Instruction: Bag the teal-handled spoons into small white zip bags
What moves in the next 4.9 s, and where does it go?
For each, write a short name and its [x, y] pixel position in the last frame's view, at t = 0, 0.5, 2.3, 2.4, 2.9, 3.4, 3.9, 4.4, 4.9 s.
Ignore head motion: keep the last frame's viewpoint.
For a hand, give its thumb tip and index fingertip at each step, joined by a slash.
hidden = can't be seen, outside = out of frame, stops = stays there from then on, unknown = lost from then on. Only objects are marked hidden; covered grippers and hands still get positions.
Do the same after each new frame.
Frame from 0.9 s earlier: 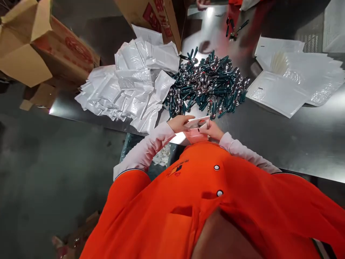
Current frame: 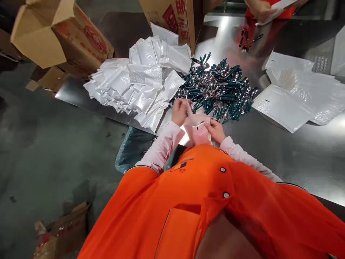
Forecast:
bunch of teal-handled spoons: hidden hidden hidden hidden [198, 93] [200, 98] [200, 98] [196, 107] [195, 110]
white adhesive backing strip: [188, 109] hidden hidden [132, 155] hidden hidden hidden hidden hidden
left hand: [184, 100]/[183, 103] [198, 124]/[198, 122] [130, 119]/[125, 116] [142, 136]/[136, 136] [179, 134]/[180, 133] [176, 131]/[178, 130] [200, 116]/[197, 115] [201, 99]/[198, 97] [204, 105]/[199, 106]
right hand: [203, 123]/[202, 123] [212, 125]/[210, 123] [216, 126]/[215, 127] [218, 117]/[217, 117] [199, 98]/[198, 88] [199, 103]/[201, 95] [206, 102]/[207, 100] [217, 108]/[212, 110] [212, 108]/[202, 112]

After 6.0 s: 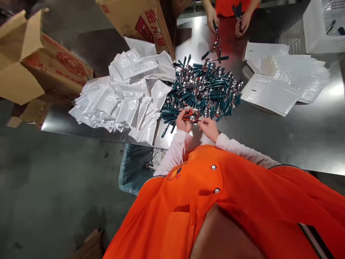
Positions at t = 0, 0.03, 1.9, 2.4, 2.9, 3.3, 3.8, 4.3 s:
bunch of teal-handled spoons: [182, 116] [182, 117] [197, 130] [199, 124] [185, 131] [189, 123] [184, 128] [193, 127]
teal-handled spoon: hidden hidden hidden hidden [205, 118] [194, 117] hidden hidden
teal-handled spoon: hidden hidden hidden hidden hidden hidden [208, 120] [221, 97]
right hand: [196, 122]/[199, 126] [196, 122]/[199, 126] [189, 144]/[192, 114] [192, 126]/[193, 118] [202, 114]/[203, 114] [200, 118]/[203, 121] [208, 122]/[208, 125] [216, 102]/[215, 101]

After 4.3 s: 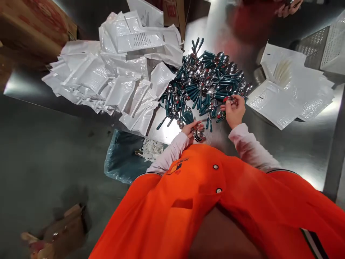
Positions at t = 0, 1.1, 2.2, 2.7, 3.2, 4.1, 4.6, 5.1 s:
white bubble mailer bag: [274, 104] [274, 104] [252, 133] [229, 143] [229, 134] [211, 138] [206, 147] [205, 143]
bunch of teal-handled spoons: [193, 125] [209, 123] [202, 134] [201, 137] hidden hidden [206, 139] [203, 136]
right hand: [222, 104]/[222, 103] [206, 122]/[206, 109] [235, 126]/[234, 125] [213, 136]/[212, 137] [211, 136]/[209, 138] [204, 137]/[206, 134] [201, 152]/[198, 142] [211, 138]/[206, 136]

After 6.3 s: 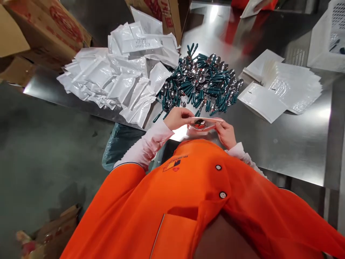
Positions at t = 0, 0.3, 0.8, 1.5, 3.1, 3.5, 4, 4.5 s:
white bubble mailer bag: [203, 129] [205, 119] [202, 122] [202, 122] [192, 110] [89, 63] hidden hidden
white adhesive backing strip: hidden hidden [201, 106] [176, 110] hidden hidden [108, 137] hidden
left hand: [196, 122]/[192, 120] [196, 114]/[193, 115] [197, 106]/[199, 105] [183, 93]/[178, 94] [184, 118]/[182, 113] [116, 79]/[110, 74] [121, 113]/[115, 113] [180, 99]/[173, 92]
right hand: [214, 120]/[206, 121] [217, 116]/[210, 119] [208, 110]/[206, 111] [207, 112]/[207, 114] [210, 109]/[209, 109] [204, 117]/[204, 118] [198, 121]/[200, 125] [204, 122]/[205, 125]

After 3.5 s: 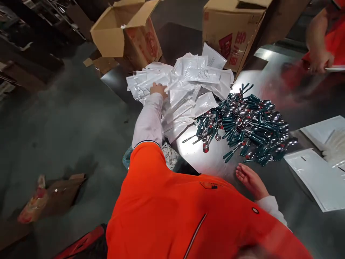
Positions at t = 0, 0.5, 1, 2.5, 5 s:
bunch of teal-handled spoons: hidden hidden hidden [234, 124] [242, 164]
left hand: [171, 97]/[167, 92] [161, 125]/[156, 122] [217, 130]/[211, 121] [215, 135]/[210, 128] [251, 165]/[255, 164]
right hand: [241, 166]/[239, 164] [233, 167]/[231, 170] [238, 171]/[236, 171] [236, 119]/[234, 120] unknown

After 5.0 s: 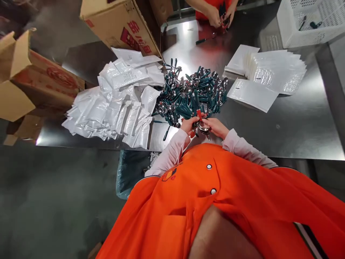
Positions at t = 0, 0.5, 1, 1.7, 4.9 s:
bunch of teal-handled spoons: [196, 122] [195, 125] [189, 115] [186, 113] [197, 124]
left hand: [201, 117]/[203, 115] [202, 121]/[203, 120] [194, 107]/[189, 109] [195, 107]/[192, 108] [207, 128]/[205, 125]

